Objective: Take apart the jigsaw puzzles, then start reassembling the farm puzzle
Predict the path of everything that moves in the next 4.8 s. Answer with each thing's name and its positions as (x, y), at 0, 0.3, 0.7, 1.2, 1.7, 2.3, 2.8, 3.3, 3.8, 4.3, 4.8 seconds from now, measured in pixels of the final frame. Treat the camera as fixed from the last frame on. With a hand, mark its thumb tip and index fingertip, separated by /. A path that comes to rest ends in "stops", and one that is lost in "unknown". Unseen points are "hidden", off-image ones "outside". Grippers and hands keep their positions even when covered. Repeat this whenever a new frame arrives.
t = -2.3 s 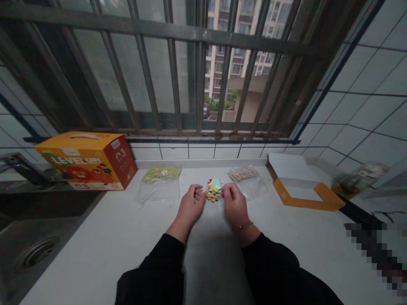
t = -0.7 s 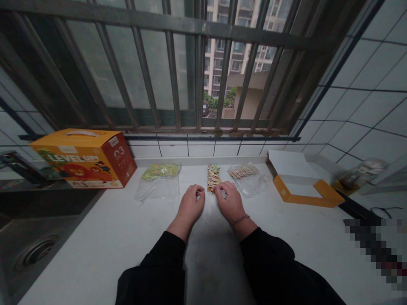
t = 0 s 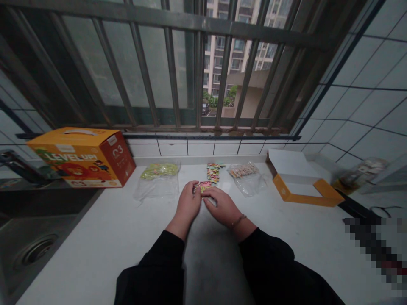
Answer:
left hand: (199, 188)/(200, 184) (208, 198)/(212, 195) (197, 193)/(197, 185) (206, 199)/(209, 193) (210, 200)/(210, 196) (203, 197)/(205, 196) (199, 197)/(204, 193) (212, 205)/(211, 197) (204, 194)/(204, 192) (203, 196)/(201, 194) (210, 206)/(206, 198)
right hand: (206, 198)/(201, 195) (214, 196)/(213, 185) (209, 201)/(206, 192) (213, 197)/(206, 190) (216, 194)/(215, 188) (218, 196)/(214, 193) (209, 201)/(208, 197) (223, 193)/(220, 190) (220, 194)/(221, 188) (219, 194)/(221, 187) (217, 194)/(216, 185)

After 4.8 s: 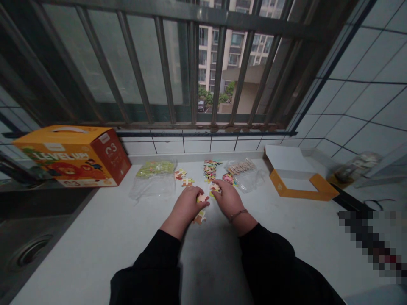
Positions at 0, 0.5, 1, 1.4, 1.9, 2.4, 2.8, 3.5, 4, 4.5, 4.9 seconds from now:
stack of colorful puzzle pieces: (211, 169) (211, 169) (207, 165) (201, 181) (213, 185) (210, 186) (210, 190) stops
left hand: (207, 204)/(203, 195) (203, 196)/(202, 195) (202, 198)/(201, 189) (195, 189)/(196, 181) (212, 206)/(219, 196) (204, 207)/(206, 202) (213, 215)/(220, 205) (210, 211)/(211, 203) (227, 218)/(231, 213) (224, 215)/(228, 204) (235, 217)/(236, 202)
right hand: (214, 191)/(212, 182) (212, 189)/(210, 188) (204, 165)/(208, 161) (196, 209)/(187, 197) (226, 208)/(227, 193) (225, 215)/(225, 197) (225, 212)/(225, 196) (223, 215)/(223, 211) (237, 208)/(237, 204) (237, 229)/(234, 208) (247, 233)/(251, 211)

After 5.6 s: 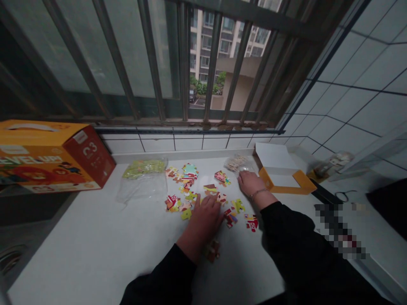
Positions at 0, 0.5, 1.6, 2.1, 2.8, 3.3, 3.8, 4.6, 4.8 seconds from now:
stack of colorful puzzle pieces: (200, 191) (198, 189) (203, 192) (203, 194) (199, 199) (193, 199) (193, 201) (197, 203) (202, 204)
left hand: (224, 214)/(222, 205) (213, 205)/(212, 204) (211, 200)/(209, 193) (204, 195)/(201, 189) (183, 185)/(180, 177) (178, 181)/(176, 175) (177, 198)/(175, 201) (185, 193)/(181, 190) (192, 184)/(190, 176)
right hand: (239, 178)/(239, 174) (214, 192)/(208, 181) (220, 199)/(221, 186) (211, 194)/(211, 186) (208, 186)/(209, 174) (193, 183)/(195, 172) (189, 182)/(192, 170) (190, 189)/(194, 178) (196, 200)/(198, 187)

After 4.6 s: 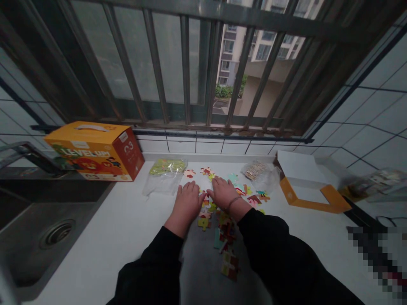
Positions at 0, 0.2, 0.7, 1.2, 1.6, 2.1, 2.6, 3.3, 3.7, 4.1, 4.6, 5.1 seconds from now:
stack of colorful puzzle pieces: (215, 203) (219, 205) (220, 203) (222, 203) (224, 205) (222, 204) (220, 200) (223, 200) (224, 200) (224, 204) stops
brown and yellow puzzle piece: (230, 266) (230, 266) (230, 266) (230, 266) (230, 266) (230, 266) (230, 266) (230, 266) (230, 266) (231, 275) (247, 268) (252, 270)
mint green puzzle piece: (219, 240) (219, 240) (219, 240) (219, 240) (219, 240) (219, 240) (219, 240) (219, 240) (214, 256) (207, 276) (198, 300) (185, 287)
red and orange puzzle piece: hidden hidden hidden hidden (222, 247) (222, 247) (222, 247) (222, 247) (222, 247) (222, 247) (222, 247) (208, 259)
red puzzle piece with white markings: (253, 231) (253, 231) (253, 231) (253, 231) (253, 231) (253, 231) (253, 231) (255, 239) (276, 244) (299, 249) stops
left hand: (204, 193)/(200, 189) (211, 185)/(209, 177) (213, 182)/(211, 174) (219, 179)/(217, 171) (213, 187)/(211, 181) (228, 204)/(226, 189) (218, 213)/(222, 206) (221, 216)/(222, 200) (227, 250)/(223, 221) (206, 257)/(205, 233) outside/(199, 290) (177, 299)/(177, 283)
right hand: (208, 190)/(212, 179) (214, 200)/(216, 188) (226, 206)/(227, 192) (238, 214)/(237, 199) (242, 225)/(240, 206) (238, 199)/(243, 186) (223, 203)/(224, 189) (247, 233)/(251, 212) (271, 253)/(273, 231) (241, 301)/(232, 264) outside/(213, 270) (221, 301)/(217, 271)

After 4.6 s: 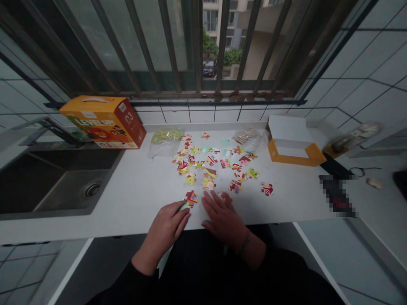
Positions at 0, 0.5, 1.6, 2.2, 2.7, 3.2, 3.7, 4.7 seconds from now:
brown and yellow puzzle piece: (225, 199) (227, 199) hidden (255, 197) stops
mint green puzzle piece: (184, 206) (178, 203) (163, 195) stops
red and orange puzzle piece: (191, 199) (200, 199) (216, 204) (221, 212) (222, 213) (223, 216) (227, 214) (224, 205)
red and purple puzzle piece: (236, 186) (236, 186) (236, 186) (229, 193) (223, 194) (219, 196) (216, 202) (217, 202)
left hand: (187, 216)/(191, 211) (175, 214)/(176, 208) (213, 213)/(215, 206) (216, 219)/(219, 216) (216, 220)/(220, 216) (217, 221)/(219, 216) (212, 214)/(217, 209) (210, 210)/(219, 204)
right hand: (203, 223)/(201, 200) (204, 215)/(203, 201) (242, 198)/(244, 189) (232, 199)/(231, 197) (233, 196)/(226, 189) (226, 199)/(222, 194) (229, 220)/(227, 213) (229, 209)/(219, 204)

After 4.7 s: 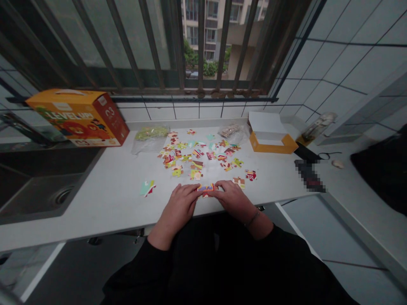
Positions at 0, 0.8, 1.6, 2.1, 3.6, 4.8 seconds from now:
red puzzle piece with white markings: (251, 175) (249, 175) (252, 176) (255, 173) (209, 183) (199, 182)
left hand: (197, 199)/(205, 192) (203, 208)/(209, 198) (202, 208)/(208, 199) (203, 208)/(208, 199) stops
right hand: (216, 197)/(206, 193) (252, 178)/(247, 167) (251, 179)/(245, 170) (251, 170)/(257, 168) (211, 184)/(211, 179) (197, 185)/(193, 182)

